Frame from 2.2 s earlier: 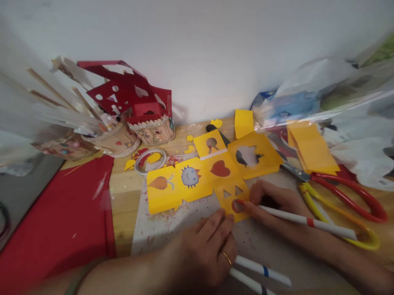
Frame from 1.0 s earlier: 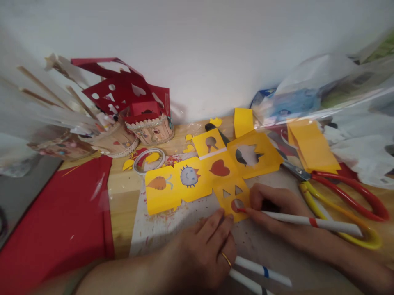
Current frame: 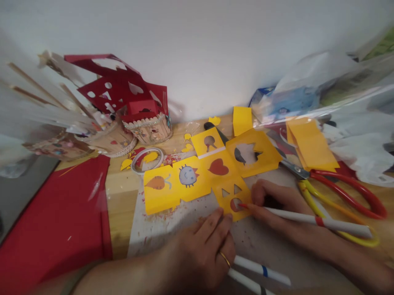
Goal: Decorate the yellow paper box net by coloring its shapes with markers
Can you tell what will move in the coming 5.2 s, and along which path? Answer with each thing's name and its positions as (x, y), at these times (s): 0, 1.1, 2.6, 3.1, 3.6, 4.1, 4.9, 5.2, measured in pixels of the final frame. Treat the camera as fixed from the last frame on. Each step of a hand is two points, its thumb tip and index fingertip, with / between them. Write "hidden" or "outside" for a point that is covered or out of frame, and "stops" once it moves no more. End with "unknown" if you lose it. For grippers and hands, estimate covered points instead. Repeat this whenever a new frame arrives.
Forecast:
white marker with red band: (305, 218) (296, 217) (307, 217) (298, 216) (298, 215) (302, 217) (302, 221) (309, 216)

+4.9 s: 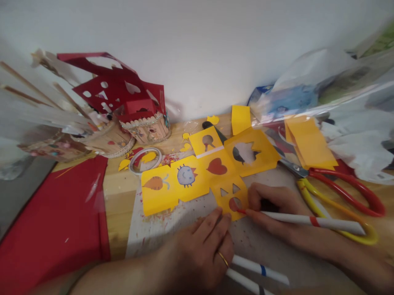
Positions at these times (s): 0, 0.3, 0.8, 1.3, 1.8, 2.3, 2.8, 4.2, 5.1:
white marker with red band: (300, 220) (308, 215) (301, 215) (296, 213) (303, 215) (305, 215) (296, 213) (301, 214) (300, 212)
right hand: (242, 205)/(267, 216) (247, 199)/(270, 209) (242, 200)/(263, 210) (241, 200)/(262, 208) (241, 202)/(264, 212) (244, 202)/(268, 212) (240, 198)/(259, 206) (245, 198)/(263, 206) (246, 199)/(266, 207)

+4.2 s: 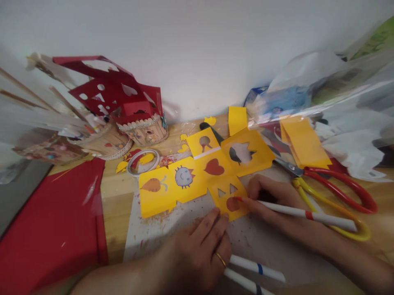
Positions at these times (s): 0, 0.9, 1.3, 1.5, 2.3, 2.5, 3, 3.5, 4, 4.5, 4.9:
right hand: (241, 198)/(259, 205) (242, 199)/(262, 206) (244, 199)/(263, 207) (246, 199)/(265, 208) (242, 202)/(266, 211) (241, 201)/(264, 210) (242, 199)/(262, 209) (242, 198)/(263, 207) (243, 198)/(262, 206) (242, 197)/(258, 205) (243, 200)/(256, 206)

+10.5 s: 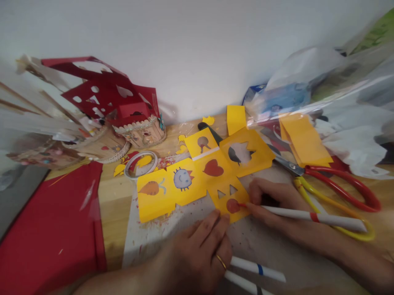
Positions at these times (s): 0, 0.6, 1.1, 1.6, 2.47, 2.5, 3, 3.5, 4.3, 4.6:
white marker with red band: (301, 215) (303, 216) (299, 214) (298, 221) (304, 221) (307, 216) (300, 216) (302, 222) (313, 219) (336, 195)
pair of white markers with blue and gray bands: (251, 275) (251, 275) (250, 273) (249, 271) (246, 264) (246, 265) (250, 271) (252, 274) (251, 275) (252, 279)
right hand: (245, 204)/(266, 210) (245, 204)/(267, 213) (243, 204)/(264, 211) (240, 208)/(257, 214) (243, 206)/(262, 214) (245, 204)/(264, 212) (245, 205)/(264, 213) (249, 212)/(267, 218) (250, 205)/(271, 213) (266, 172)/(284, 184)

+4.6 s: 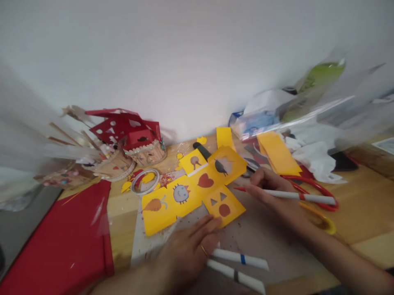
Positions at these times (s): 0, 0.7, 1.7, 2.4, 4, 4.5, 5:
white marker with red band: (286, 195) (273, 212) (268, 256) (324, 257) hidden hidden (210, 283)
pair of white markers with blue and gray bands: (235, 266) (176, 185) (177, 189) (189, 218) hidden hidden (132, 278)
yellow paper box net with colored shapes: (201, 184) (197, 187) (200, 193) (196, 198) (195, 195) stops
left hand: (214, 245)/(220, 236) (186, 194)/(188, 195) (190, 198)/(192, 201) (206, 242)/(205, 242) unknown
right hand: (242, 181)/(256, 190) (235, 197)/(232, 202) (250, 228)/(241, 234) (259, 243)/(256, 239) unknown

